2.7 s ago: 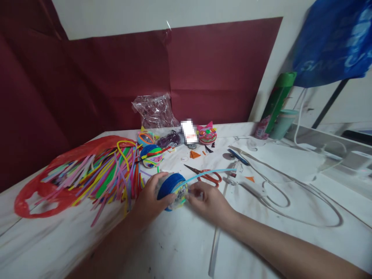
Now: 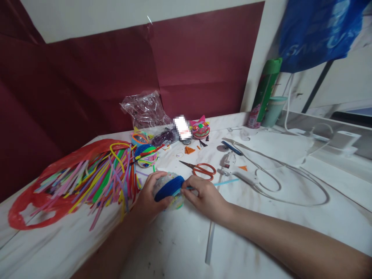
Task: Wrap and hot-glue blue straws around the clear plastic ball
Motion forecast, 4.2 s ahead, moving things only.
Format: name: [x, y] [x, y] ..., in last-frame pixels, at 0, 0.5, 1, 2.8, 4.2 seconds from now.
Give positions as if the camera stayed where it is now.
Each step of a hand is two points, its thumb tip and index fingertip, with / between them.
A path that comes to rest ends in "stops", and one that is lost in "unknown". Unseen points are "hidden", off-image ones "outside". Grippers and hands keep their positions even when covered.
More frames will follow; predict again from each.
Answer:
clear plastic ball with blue wrapping: [169, 191] [169, 191] [168, 192] [164, 183] [170, 186]
light blue pipe cleaner straw: [216, 184] [216, 186] [211, 173] [163, 151] [181, 152]
white hot glue gun: [228, 167] [228, 167] [228, 167] [233, 151] [201, 188]
left hand: [170, 194]/[165, 174] [170, 192]/[167, 176] [171, 194]/[163, 177] [156, 179]/[154, 170] [167, 185]/[161, 171]
right hand: [185, 190]/[183, 193] [184, 190]/[184, 194] [180, 190]/[178, 188] [232, 155]/[230, 158] [204, 201]/[203, 206]

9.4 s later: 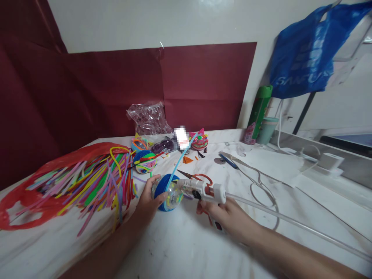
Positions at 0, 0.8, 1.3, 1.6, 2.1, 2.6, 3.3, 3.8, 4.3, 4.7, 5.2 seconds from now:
light blue pipe cleaner straw: [180, 159] [180, 158] [180, 158] [180, 158] [180, 159] [174, 161] [186, 164] [218, 195] [217, 197] stops
white hot glue gun: [201, 190] [202, 189] [202, 189] [200, 194] [200, 195] [224, 169] [227, 179] stops
left hand: [166, 192]/[161, 177] [166, 191]/[160, 177] [166, 191]/[160, 177] [166, 191]/[160, 176] [165, 191]/[160, 176] [163, 188]/[158, 176] [167, 197]/[162, 177] [167, 200]/[163, 178] [172, 201]/[165, 180] [170, 200]/[164, 180] [172, 198]/[164, 181]
right hand: [202, 206]/[200, 216] [203, 203]/[200, 214] [203, 202]/[200, 212] [201, 209]/[199, 219] [201, 211]/[199, 220] [224, 178]/[223, 177] [201, 181]/[194, 174] [182, 192]/[182, 193] [180, 195]/[181, 197] stops

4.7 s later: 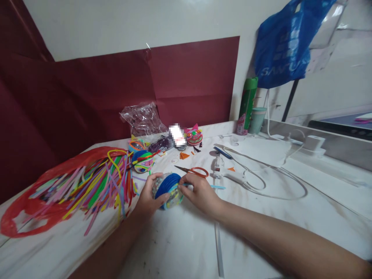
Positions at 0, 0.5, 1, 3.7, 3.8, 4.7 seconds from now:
clear plastic ball with blue wrapping: [169, 190] [168, 191] [168, 191] [162, 188] [161, 189] [162, 185]
light blue pipe cleaner straw: [212, 187] [211, 187] [212, 188] [173, 162] [172, 163] [168, 160]
white hot glue gun: [219, 167] [219, 167] [219, 167] [215, 167] [214, 167] [189, 178]
left hand: [168, 193]/[161, 176] [169, 191]/[162, 177] [167, 193]/[162, 176] [156, 183]/[154, 174] stops
right hand: [181, 187]/[180, 188] [179, 189]/[179, 190] [180, 189]/[181, 190] [218, 166]/[218, 160] unknown

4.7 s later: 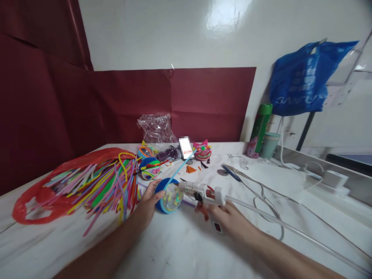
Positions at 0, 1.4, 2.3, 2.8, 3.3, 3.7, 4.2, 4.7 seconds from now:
light blue pipe cleaner straw: [178, 170] [186, 170] stops
right hand: [204, 204]/[200, 215] [203, 209]/[201, 218] [203, 210]/[201, 219] [203, 211]/[201, 219] [202, 211]/[200, 221] [204, 210]/[202, 221] [205, 209]/[204, 221] [202, 213]/[201, 224]

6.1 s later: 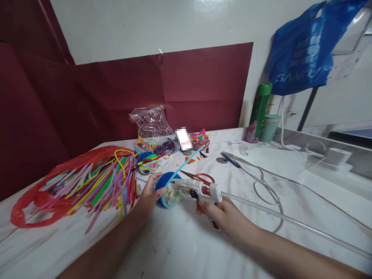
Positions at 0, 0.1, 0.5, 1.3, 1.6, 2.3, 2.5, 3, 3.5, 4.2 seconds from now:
clear plastic ball with blue wrapping: [169, 190] [169, 190] [169, 189] [168, 188] [167, 190] [169, 195] [171, 194] [172, 196] [173, 196] [171, 199]
light blue pipe cleaner straw: [185, 163] [186, 163] [183, 162] [177, 164] [174, 164] [186, 194] [186, 193] [188, 196] [190, 195] [188, 198]
white hot glue gun: [199, 189] [200, 189] [204, 185] [215, 173] [222, 174] stops
left hand: [164, 188]/[162, 174] [164, 188]/[162, 175] [164, 187]/[162, 174] [162, 186]/[160, 174] [160, 186]/[159, 175] [169, 199]/[164, 177] [171, 201]/[166, 177] [174, 200]/[168, 179] stops
right hand: [200, 202]/[199, 214] [201, 201]/[200, 213] [205, 197]/[204, 211] [218, 183]/[218, 183] [228, 185]/[228, 184] [184, 195]/[180, 195] [184, 194]/[183, 196] [184, 198]/[184, 198] [186, 195]/[186, 198] [186, 199]/[185, 200]

